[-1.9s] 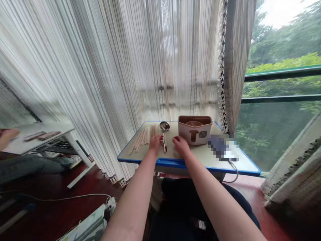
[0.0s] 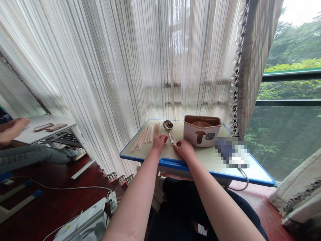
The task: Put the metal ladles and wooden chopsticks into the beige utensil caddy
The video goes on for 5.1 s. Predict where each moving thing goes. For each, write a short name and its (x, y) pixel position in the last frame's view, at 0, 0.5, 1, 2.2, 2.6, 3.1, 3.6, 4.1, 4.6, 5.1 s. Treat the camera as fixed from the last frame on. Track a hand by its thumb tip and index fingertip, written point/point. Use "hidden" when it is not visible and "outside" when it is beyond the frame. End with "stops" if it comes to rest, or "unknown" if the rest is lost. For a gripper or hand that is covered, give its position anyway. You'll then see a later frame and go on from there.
perforated metal ladle: (170, 132) (169, 133) (167, 133) (157, 133) (157, 127) (170, 116) (202, 95) (218, 100) (222, 105) (225, 108)
left hand: (166, 134)/(168, 137) (166, 135)/(168, 138) (166, 136)/(168, 138) (156, 134)/(158, 131) (156, 129)/(157, 127) (170, 112)/(171, 110) (205, 89)/(202, 90) (221, 98)/(219, 98) (226, 105)/(226, 105) (225, 110)/(224, 111)
right hand: (174, 145)/(177, 145) (174, 146)/(177, 146) (177, 142)/(178, 146) (179, 139)/(180, 145) (179, 139)/(178, 144) (178, 136)/(174, 138) (216, 115)/(211, 114) (219, 120)/(218, 117) (223, 119)/(221, 116) (228, 123)/(227, 118)

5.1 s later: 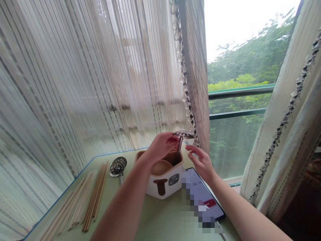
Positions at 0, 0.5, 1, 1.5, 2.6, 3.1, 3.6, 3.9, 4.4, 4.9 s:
perforated metal ladle: (181, 139) (178, 134) (184, 135) (190, 143) stops
perforated metal ladle: (120, 175) (120, 175) (120, 175) (120, 175) (120, 175) (120, 175) (120, 175) (120, 175) (117, 186) (120, 184)
left hand: (181, 143)/(181, 143) (177, 141)/(179, 141) (185, 145)/(185, 137) (189, 154)/(189, 152) (184, 159)/(186, 157) (132, 143)/(131, 135) (111, 172)/(107, 167) (112, 172)/(109, 169) (118, 175)/(115, 177) (116, 178)/(116, 177)
right hand: (189, 153)/(187, 146) (192, 152)/(188, 147) (196, 151)/(193, 146) (190, 155)/(187, 152) (188, 154)/(186, 154) (186, 158)/(185, 159) (176, 218)/(180, 220) (118, 231)/(123, 229) (125, 212)/(128, 216) (124, 215)/(128, 218)

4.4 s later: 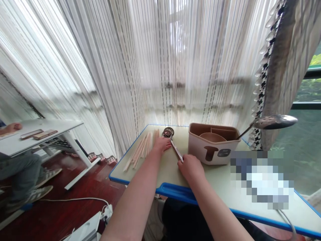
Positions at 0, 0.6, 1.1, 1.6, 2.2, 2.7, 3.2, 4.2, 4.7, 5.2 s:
perforated metal ladle: (174, 144) (173, 144) (173, 146) (172, 148) (172, 144) (174, 141) (172, 137) (181, 121) (221, 95) (234, 98)
right hand: (182, 161)/(182, 164) (182, 162)/(182, 165) (181, 164)/(183, 168) (181, 163)/(183, 168) (182, 161)/(183, 167) (184, 159)/(184, 164) (182, 158)/(179, 159) (198, 148)/(192, 143) (228, 128)/(223, 121) (228, 132)/(229, 121)

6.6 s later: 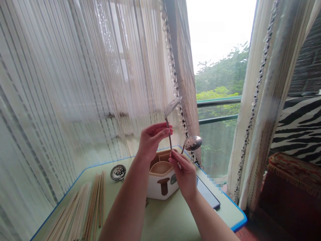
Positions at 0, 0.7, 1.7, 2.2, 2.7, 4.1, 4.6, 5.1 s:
perforated metal ladle: (169, 129) (177, 135) (186, 146) stops
perforated metal ladle: (121, 178) (121, 178) (121, 178) (121, 178) (121, 178) (123, 190) (121, 193) (123, 191)
left hand: (169, 130)/(169, 124) (179, 140)/(177, 135) (184, 155)/(185, 152) (184, 156)/(184, 156) (184, 160)/(179, 162) unknown
right hand: (173, 160)/(172, 152) (192, 156)/(186, 153) (193, 155)/(187, 160) (192, 155)/(187, 162) (192, 156)/(186, 163) (142, 206)/(143, 208) (138, 206)/(140, 208) (139, 202)/(138, 206)

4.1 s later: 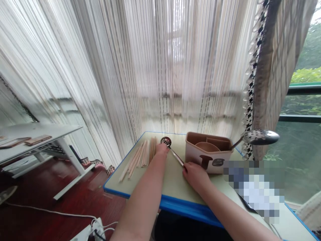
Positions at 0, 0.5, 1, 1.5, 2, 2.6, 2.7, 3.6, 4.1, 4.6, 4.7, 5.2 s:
perforated metal ladle: (173, 151) (172, 153) (173, 153) (174, 150) (174, 142) (185, 131) (192, 126) (238, 115) (241, 123) (241, 135) stops
right hand: (184, 169)/(184, 170) (182, 167)/(182, 169) (183, 165)/(181, 167) (183, 167)/(180, 168) (185, 164)/(183, 161) (193, 160)/(192, 160) (200, 158)/(198, 157) (225, 145)/(226, 141) (241, 147)/(241, 145) (247, 147)/(250, 147) (250, 148)/(252, 147) (249, 148)/(248, 145)

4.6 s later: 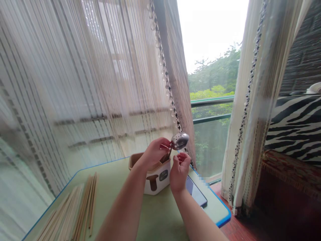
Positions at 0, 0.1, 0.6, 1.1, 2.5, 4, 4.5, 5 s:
brown wooden chopstick: hidden hidden hidden hidden (75, 206) (86, 203) (96, 196) (87, 201)
left hand: (170, 150)/(172, 145) (170, 151)/(172, 147) (171, 154)/(172, 151) (174, 152)/(175, 152) (138, 148)/(138, 147) (91, 184)/(93, 188) (95, 188)/(95, 184) (88, 192)/(94, 182)
right hand: (177, 155)/(179, 154) (179, 155)/(181, 154) (178, 155)/(178, 153) (178, 157)/(176, 150) (153, 189)/(154, 186) (104, 213)/(105, 215) (114, 198)/(114, 195) (104, 202)/(103, 201)

